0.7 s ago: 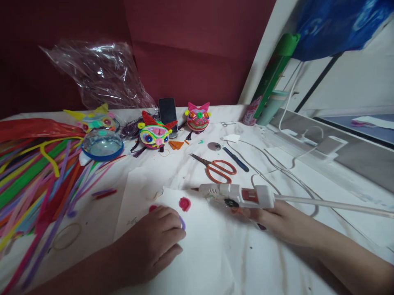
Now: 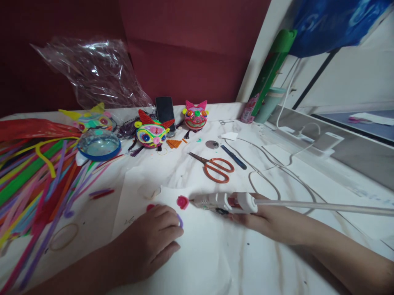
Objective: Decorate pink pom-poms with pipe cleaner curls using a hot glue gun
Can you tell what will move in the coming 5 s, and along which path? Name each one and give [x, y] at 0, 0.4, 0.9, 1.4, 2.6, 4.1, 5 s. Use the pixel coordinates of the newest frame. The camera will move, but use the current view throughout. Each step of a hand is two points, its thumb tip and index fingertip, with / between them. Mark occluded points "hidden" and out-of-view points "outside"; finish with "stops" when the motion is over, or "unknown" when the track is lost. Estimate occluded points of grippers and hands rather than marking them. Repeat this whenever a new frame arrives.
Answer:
white hot glue gun: [227, 202] [227, 202] [227, 202] [227, 202] [238, 194] [228, 210] [227, 209]
right hand: [234, 214]/[227, 218] [235, 214]/[228, 220] [234, 212]/[229, 220] [234, 213]/[225, 217] [241, 208]/[240, 216] [236, 221]/[233, 228] [235, 220]/[231, 226]

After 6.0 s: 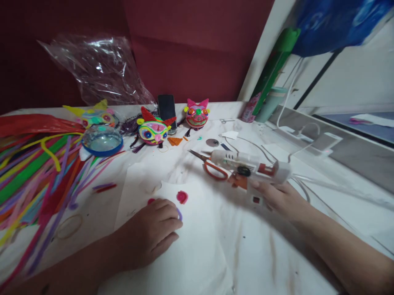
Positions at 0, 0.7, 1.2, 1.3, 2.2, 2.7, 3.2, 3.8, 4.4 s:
white hot glue gun: [252, 166] [236, 159] stops
purple pipe cleaner curl: [180, 214] [180, 214] [185, 220] [192, 207] [188, 196] [186, 197] stops
left hand: [173, 231]/[181, 234] [170, 226]/[175, 230] [165, 215]/[169, 223] [166, 214]/[169, 222] [166, 213]/[169, 223] [167, 214]/[169, 223] [167, 214]/[169, 223] [172, 229]/[184, 222] [176, 232]/[188, 220]
right hand: [243, 180]/[234, 186] [242, 168]/[236, 165] [185, 222]/[188, 227] [195, 207]/[194, 214] [191, 202]/[184, 192] [191, 199]/[182, 194] [193, 197]/[187, 191] [190, 196]/[186, 202] [188, 197]/[183, 201]

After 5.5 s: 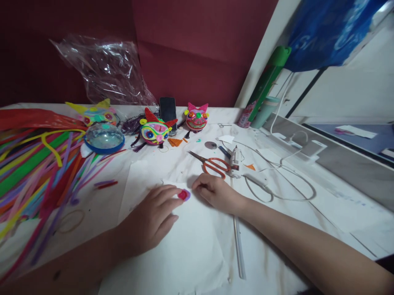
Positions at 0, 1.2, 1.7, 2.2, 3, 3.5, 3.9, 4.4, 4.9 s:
beige pipe cleaner curl: [159, 185] [159, 185] [159, 185] [159, 185] [157, 186] [183, 208] [182, 212] [184, 211] [184, 202]
left hand: [173, 213]/[185, 206] [161, 195]/[166, 196] [163, 198]/[168, 202] unknown
right hand: [201, 189]/[192, 192] [196, 195]/[187, 197] [194, 195]/[183, 193] [201, 178]/[206, 185] [200, 183]/[199, 187] [182, 218]/[180, 215] [184, 223]/[181, 220] [183, 215]/[187, 220] [184, 209]/[190, 214]

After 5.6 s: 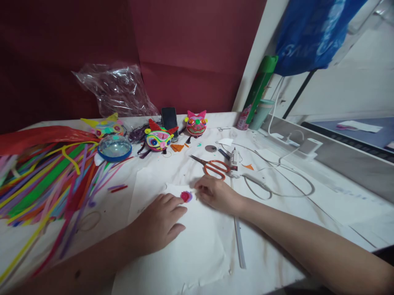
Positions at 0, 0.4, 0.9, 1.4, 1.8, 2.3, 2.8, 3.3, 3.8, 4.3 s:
left hand: [181, 223]/[186, 217] [183, 224]/[187, 216] [184, 223]/[188, 216] [185, 227]/[192, 216] [184, 226]/[192, 216] [186, 228]/[194, 215] [186, 228]/[195, 214] [180, 215]/[186, 215] [183, 223]/[193, 216] [185, 225]/[194, 217]
right hand: [201, 194]/[194, 193] [197, 198]/[193, 196] [195, 200]/[190, 195] [196, 200]/[190, 198] [198, 199]/[192, 200] [197, 196]/[192, 199] [197, 195]/[194, 197] [198, 199]/[194, 200] [200, 197]/[191, 194] [193, 197]/[192, 201]

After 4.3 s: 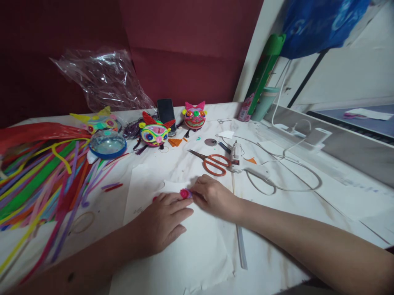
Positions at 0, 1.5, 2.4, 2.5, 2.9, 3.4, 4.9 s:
white hot glue gun: [236, 157] [236, 157] [236, 157] [236, 157] [236, 157] [236, 157] [227, 190]
beige pipe cleaner curl: hidden [190, 182] [193, 191] [193, 190] [192, 185] [193, 189] [192, 210]
left hand: [182, 225]/[193, 215] [181, 226]/[192, 216] [177, 214]/[183, 213] [177, 215]/[183, 213] [177, 214]/[183, 213] [174, 211]/[182, 210] [173, 209]/[182, 205]
right hand: [191, 194]/[191, 198] [195, 186]/[193, 190] [195, 195]/[191, 194] [196, 195]/[191, 195] [199, 190]/[194, 186] [198, 198]/[198, 202] [226, 196]/[221, 203]

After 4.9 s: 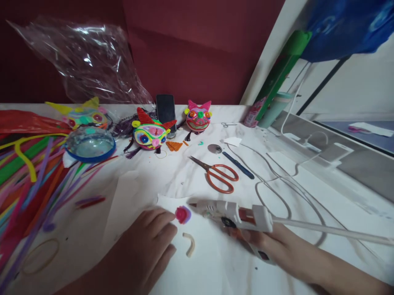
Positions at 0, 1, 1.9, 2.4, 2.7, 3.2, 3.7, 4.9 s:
white hot glue gun: [237, 216] [232, 220] [232, 220] [242, 215] [240, 218] [238, 219] [236, 219] [241, 225]
right hand: [240, 230]/[230, 235] [236, 233]/[221, 228] [236, 234]/[228, 238] [243, 229]/[241, 240] [242, 235]/[246, 247] [243, 235]/[243, 243] [243, 234]/[241, 243] [248, 243]/[251, 256]

